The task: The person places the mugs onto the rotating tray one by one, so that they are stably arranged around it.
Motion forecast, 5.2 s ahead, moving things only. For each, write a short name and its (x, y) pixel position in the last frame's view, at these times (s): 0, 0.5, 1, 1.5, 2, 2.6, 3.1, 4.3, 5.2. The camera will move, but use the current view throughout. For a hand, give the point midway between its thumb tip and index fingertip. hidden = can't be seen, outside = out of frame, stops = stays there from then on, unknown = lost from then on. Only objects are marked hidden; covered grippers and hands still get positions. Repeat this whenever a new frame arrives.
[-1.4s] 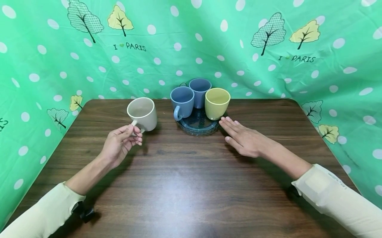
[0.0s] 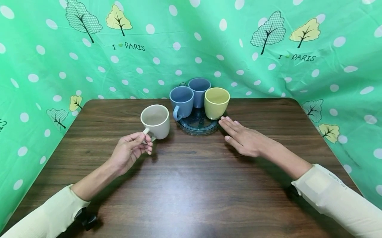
beige ceramic mug: (155, 122) (159, 122) (162, 122) (164, 122) (168, 122) (174, 119) (181, 117) (192, 115) (196, 112)
left hand: (152, 138) (155, 139) (158, 139) (160, 139) (163, 140) (170, 137) (176, 134) (188, 130) (193, 126)

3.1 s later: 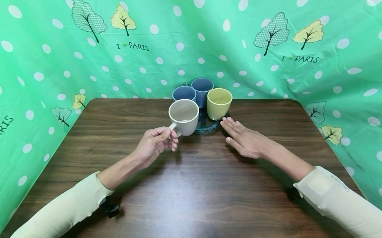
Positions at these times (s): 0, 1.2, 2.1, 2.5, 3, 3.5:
beige ceramic mug: (184, 117) (194, 114) (199, 112) stops
left hand: (179, 134) (190, 129) (196, 126) (197, 126) (198, 123) (194, 122)

